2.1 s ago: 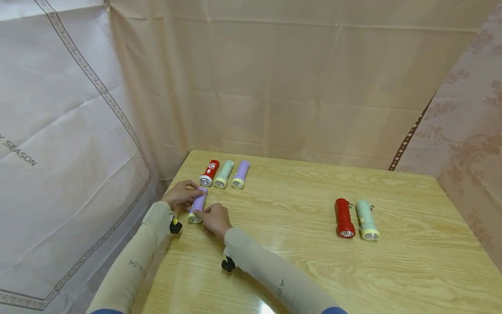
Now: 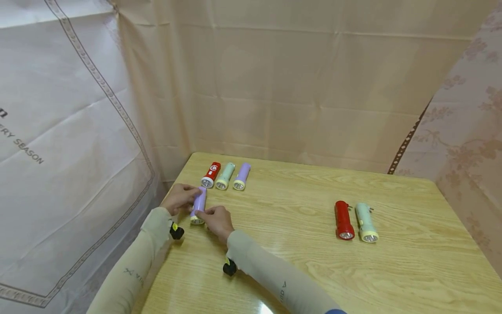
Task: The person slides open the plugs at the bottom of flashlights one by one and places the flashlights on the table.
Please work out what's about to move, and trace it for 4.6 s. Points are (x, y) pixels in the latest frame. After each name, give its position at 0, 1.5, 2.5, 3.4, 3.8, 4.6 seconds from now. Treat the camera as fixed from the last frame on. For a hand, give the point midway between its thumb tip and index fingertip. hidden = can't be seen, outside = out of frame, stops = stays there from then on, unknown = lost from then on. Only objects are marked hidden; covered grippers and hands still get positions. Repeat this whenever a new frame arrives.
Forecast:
purple flashlight: (199, 206) (220, 208) (244, 211) (262, 216) (267, 217) (272, 218)
left hand: (201, 191) (220, 194) (244, 196) (263, 200) (269, 201) (275, 201)
right hand: (199, 214) (221, 218) (246, 222) (263, 226) (269, 228) (274, 228)

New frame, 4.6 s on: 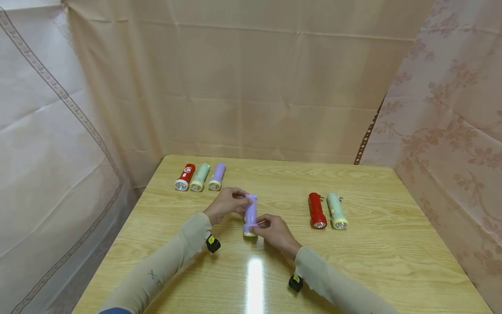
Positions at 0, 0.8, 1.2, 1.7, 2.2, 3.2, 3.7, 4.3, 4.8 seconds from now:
left hand: (252, 199) (257, 201) (259, 205) stops

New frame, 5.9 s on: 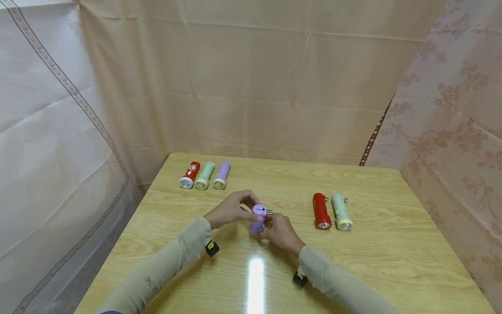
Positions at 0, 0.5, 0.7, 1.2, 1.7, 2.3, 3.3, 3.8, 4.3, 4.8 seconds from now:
purple flashlight: (258, 219) (257, 215) (257, 214) (256, 213) (257, 213) (266, 210) (287, 206) (293, 207) (297, 206) (297, 207)
left hand: (260, 212) (261, 207) (259, 201) (259, 198) (258, 197) (268, 192) (289, 191) (294, 192) (298, 193) (299, 193)
right hand: (256, 227) (257, 223) (258, 223) (257, 225) (258, 225) (267, 220) (290, 215) (296, 214) (300, 213) (301, 210)

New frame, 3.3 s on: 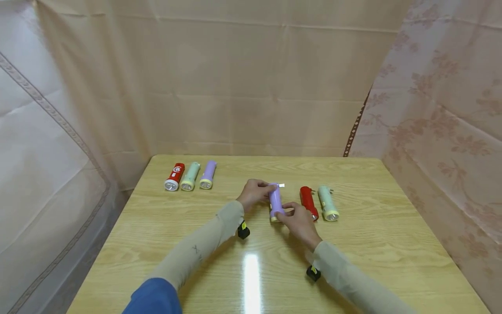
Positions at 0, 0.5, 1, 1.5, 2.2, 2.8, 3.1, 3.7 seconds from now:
purple flashlight: (275, 202) (281, 202) (285, 202) stops
left hand: (276, 187) (281, 188) (285, 188) (287, 188) (287, 190) (287, 189) (285, 189) (278, 189)
right hand: (279, 211) (285, 209) (288, 208) (289, 206) (290, 204) (290, 204) (289, 204) (288, 200)

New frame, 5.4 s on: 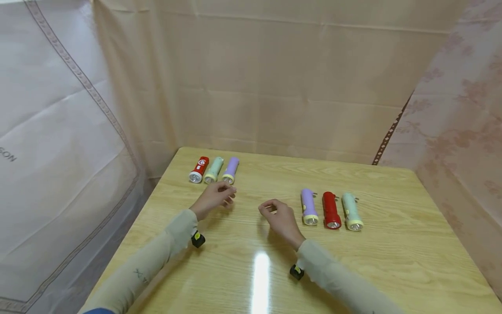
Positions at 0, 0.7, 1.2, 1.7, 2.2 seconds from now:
left hand: (236, 191) (230, 187) (224, 177) (224, 166) (224, 162)
right hand: (261, 207) (254, 208) (244, 201) (240, 193) (237, 187)

